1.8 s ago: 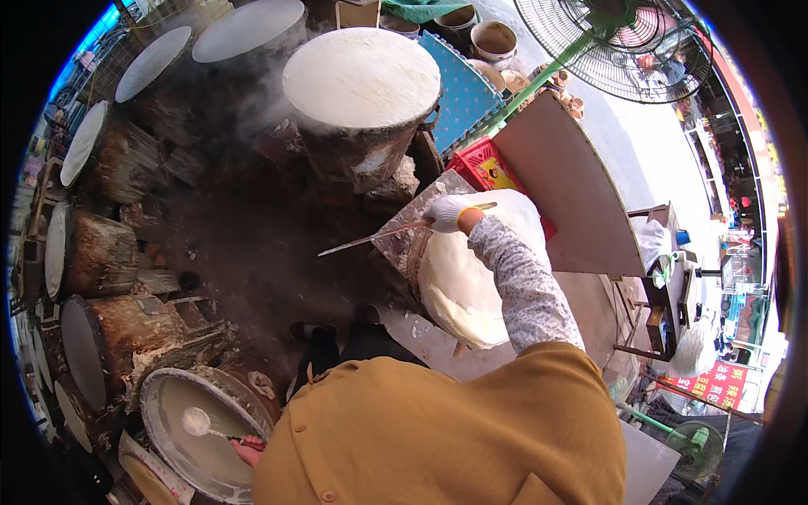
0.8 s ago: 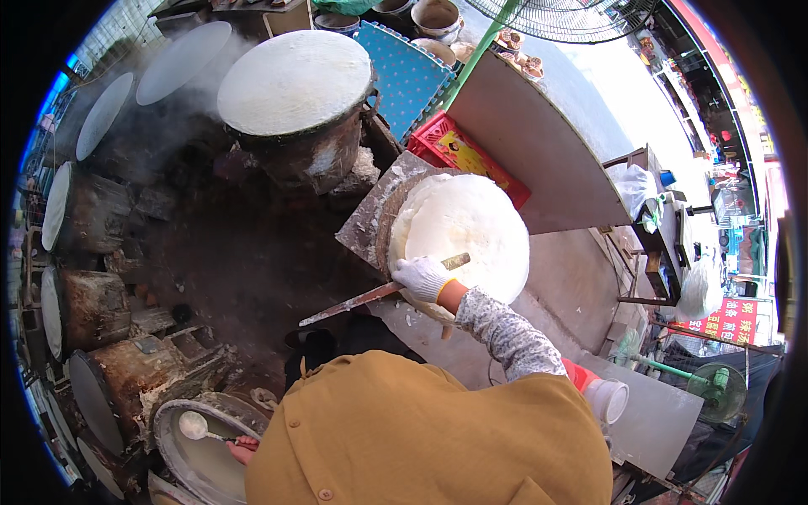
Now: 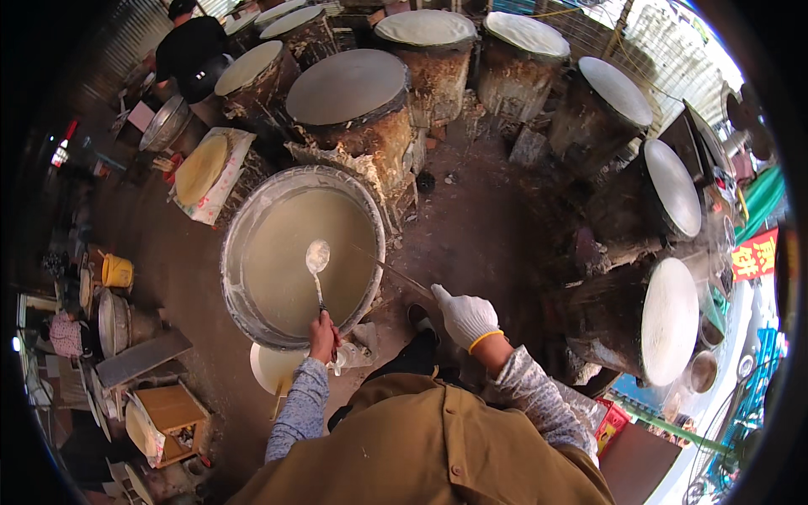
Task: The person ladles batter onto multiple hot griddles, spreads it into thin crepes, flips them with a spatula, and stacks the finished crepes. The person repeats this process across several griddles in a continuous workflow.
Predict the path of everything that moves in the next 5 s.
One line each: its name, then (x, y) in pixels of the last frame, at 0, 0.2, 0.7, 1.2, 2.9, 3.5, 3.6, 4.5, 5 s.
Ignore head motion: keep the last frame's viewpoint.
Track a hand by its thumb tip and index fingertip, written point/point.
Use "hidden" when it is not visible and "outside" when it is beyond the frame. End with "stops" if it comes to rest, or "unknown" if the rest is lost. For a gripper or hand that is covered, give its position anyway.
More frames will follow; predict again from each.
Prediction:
metal ladle with dark handle: (318, 285) (307, 288) (324, 268) (163, 203) (690, 206) (700, 138) (696, 143) (652, 130) (645, 122)
long flat wooden spatula: (407, 279) (372, 258) (361, 266) (254, 189) (680, 243) (680, 233) (683, 219) (675, 193) (678, 189)
left hand: (321, 309)/(329, 322) (314, 305)/(323, 321) (319, 278)/(320, 288) (174, 249)/(193, 263) (678, 202)/(670, 207) (683, 139)/(678, 144) (677, 140)/(672, 148) (636, 125)/(635, 129) (629, 118)/(629, 123)
right hand: (446, 308)/(441, 291) (396, 271)/(398, 269) (381, 273)/(382, 274) (324, 199)/(311, 196) (653, 248)/(661, 254) (662, 238)/(670, 242) (669, 222)/(671, 225) (664, 200)/(666, 205) (671, 205)/(672, 209)

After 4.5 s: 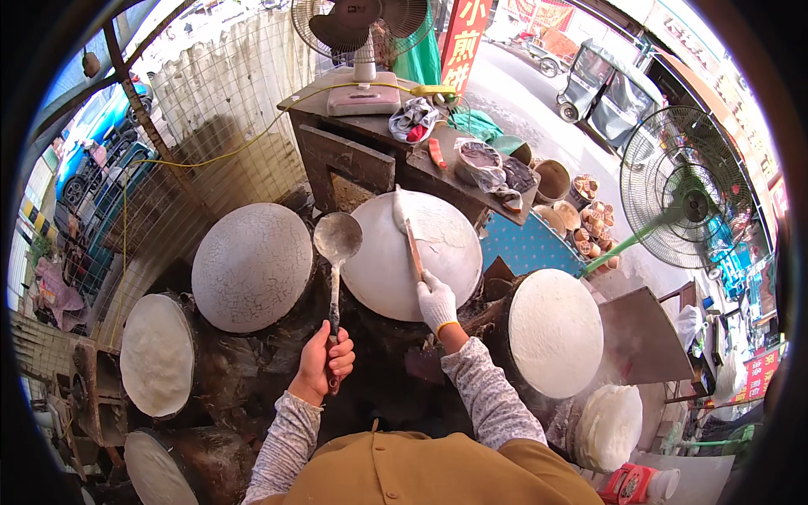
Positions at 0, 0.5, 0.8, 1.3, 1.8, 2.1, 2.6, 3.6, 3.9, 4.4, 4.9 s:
metal ladle with dark handle: (336, 288) (323, 301) (324, 306) (324, 327) (324, 346) (325, 345) (327, 356) (285, 385) (286, 377) (299, 372) (327, 354)
long flat wooden spatula: (414, 250) (413, 246) (405, 251) (411, 257) (437, 237) (437, 277) (461, 271) (418, 337) (366, 316) (386, 329) (434, 325)
left hand: (325, 320)/(337, 339) (315, 333)/(329, 351) (319, 339)/(335, 357) (324, 361)/(340, 376) (326, 377)/(342, 389) (328, 377)/(345, 390) (331, 386)/(348, 397) (286, 413)/(300, 429) (285, 407)/(297, 423) (295, 402)/(309, 419) (321, 389)/(335, 407)
right hand: (423, 282)/(425, 272) (436, 279)/(436, 270) (430, 276)/(426, 268) (458, 275)/(450, 270) (481, 248)/(472, 247) (485, 273)/(477, 272) (502, 270)/(493, 270) (417, 383)/(416, 387) (368, 347)/(373, 353) (399, 373)/(402, 379) (452, 369)/(449, 380)

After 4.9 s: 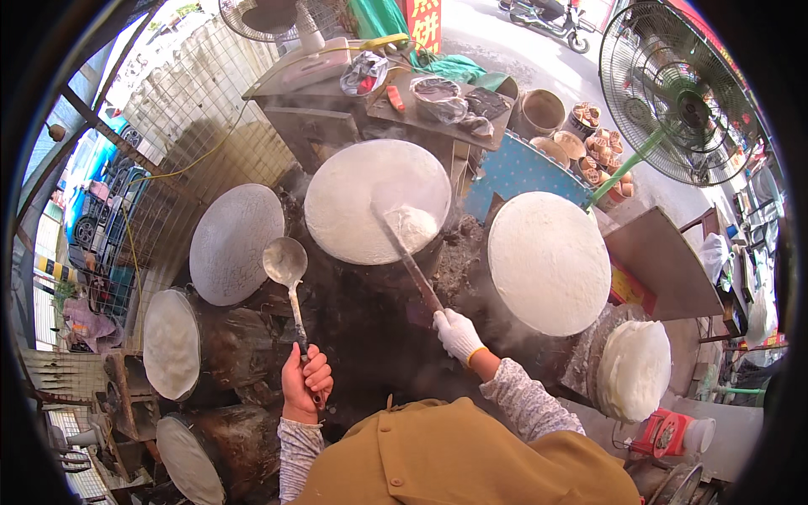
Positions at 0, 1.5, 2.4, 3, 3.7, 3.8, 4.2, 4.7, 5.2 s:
metal ladle with dark handle: (295, 307) (319, 291) (343, 238) (378, 235) (211, 411) (219, 481) outside outside outside
long flat wooden spatula: (413, 268) (424, 220) (407, 230) (393, 239) (411, 228) (392, 256) (330, 499) outside outside
left hand: (296, 341)/(307, 357) (314, 323)/(327, 340) (342, 258)/(355, 271) (390, 244)/(409, 252) (253, 462)/(277, 480) outside outside outside outside
right hand: (437, 311)/(438, 324) (433, 249)/(436, 236) (434, 260)/(433, 249) (422, 286)/(418, 282) (438, 252)/(436, 240) (433, 281)/(427, 266) (383, 487)/(353, 482) outside outside

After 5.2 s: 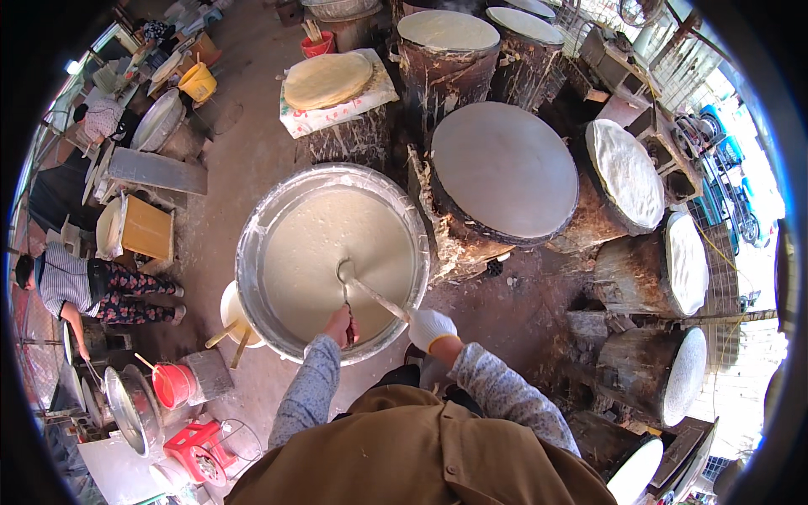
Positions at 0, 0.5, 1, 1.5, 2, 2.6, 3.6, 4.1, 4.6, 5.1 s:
metal ladle with dark handle: (345, 293) (262, 248) (316, 288) (627, 288) (717, 377) (697, 388) (718, 339) (709, 330) (703, 325) (696, 331)
long flat wooden spatula: (386, 303) (362, 276) (411, 273) (596, 346) (668, 420) (665, 414) (685, 395) (682, 414) (684, 398) (687, 379)
left hand: (346, 306)/(352, 319) (252, 287)/(263, 315) (301, 318)/(304, 343) (606, 298)/(605, 322) (710, 373)/(702, 383) (688, 384)/(680, 376) (707, 331)/(701, 341) (699, 323)/(694, 332) (693, 321)/(690, 331) (685, 331)/(684, 342)
right hand: (415, 321)/(415, 320) (422, 318)/(407, 301) (469, 317)/(462, 296) (586, 403)/(599, 388) (647, 433)/(648, 429) (638, 417)/(647, 423) (673, 401)/(673, 402) (669, 422)/(669, 422) (671, 413)/(671, 412) (677, 399)/(676, 395)

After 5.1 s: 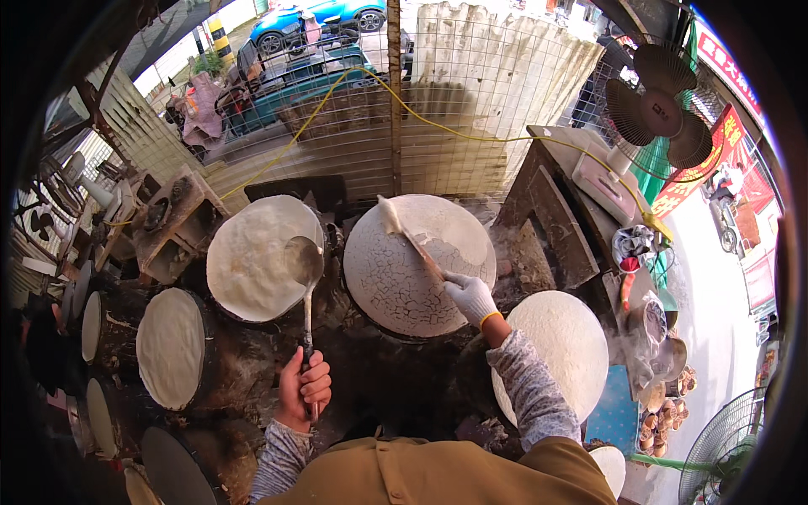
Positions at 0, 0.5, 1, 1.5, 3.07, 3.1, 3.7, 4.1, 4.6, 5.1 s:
metal ladle with dark handle: (308, 313) (301, 329) (310, 329) (327, 337) (268, 364) (270, 362) (293, 348) (311, 338) (336, 340) (330, 345)
long flat wooden spatula: (424, 255) (426, 276) (461, 278) (467, 276) (383, 321) (378, 325) (438, 349) (461, 309) (485, 268) (489, 294)
left hand: (299, 346)/(308, 364) (297, 366)/(306, 382) (304, 360)/(313, 376) (324, 362)/(336, 377) (262, 391)/(271, 410) (265, 390)/(273, 409) unknown
right hand: (448, 282)/(446, 275) (470, 295)/(463, 291) (486, 289)/(480, 287) (510, 302)/(504, 297) (397, 367)/(395, 374) (392, 369)/(391, 377) (442, 386)/(437, 396) (452, 359)/(475, 338) (482, 290)/(484, 280) (483, 324)/(487, 309)

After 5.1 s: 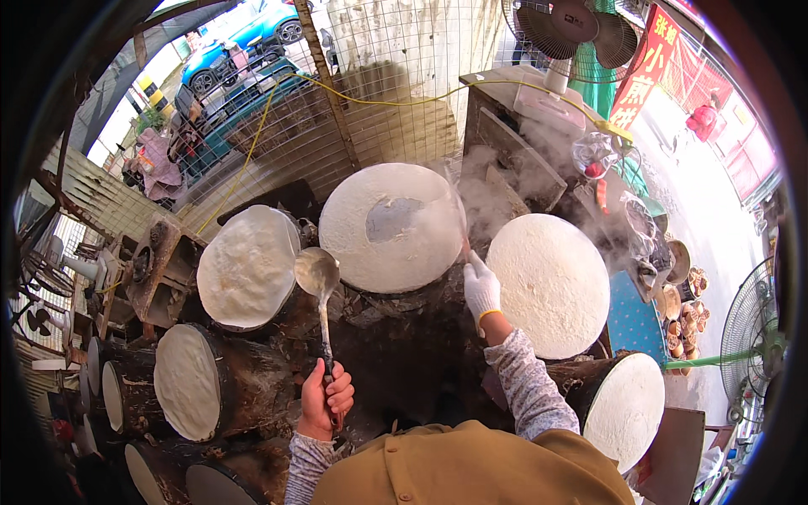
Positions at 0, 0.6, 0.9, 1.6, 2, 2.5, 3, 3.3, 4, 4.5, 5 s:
metal ladle with dark handle: (324, 319) (323, 325) (324, 328) (333, 326) (336, 314) (362, 264) (297, 262) (181, 399) outside outside outside
long flat wooden spatula: (465, 234) (416, 259) (425, 242) (431, 245) (443, 275) (418, 271) (415, 254) (428, 260) outside outside outside
left hand: (320, 357)/(333, 375) (319, 357)/(330, 376) (320, 361)/(331, 380) (328, 357)/(339, 373) (335, 337)/(345, 353) (371, 273)/(383, 288) (297, 295)/(303, 312) (204, 439)/(223, 456) outside outside outside
right hand: (468, 263)/(468, 250) (420, 296)/(424, 285) (431, 272)/(433, 266) (441, 262)/(439, 257) (462, 302)/(462, 289) (435, 310)/(435, 299) (443, 285)/(438, 278) (441, 277)/(439, 268) outside outside outside

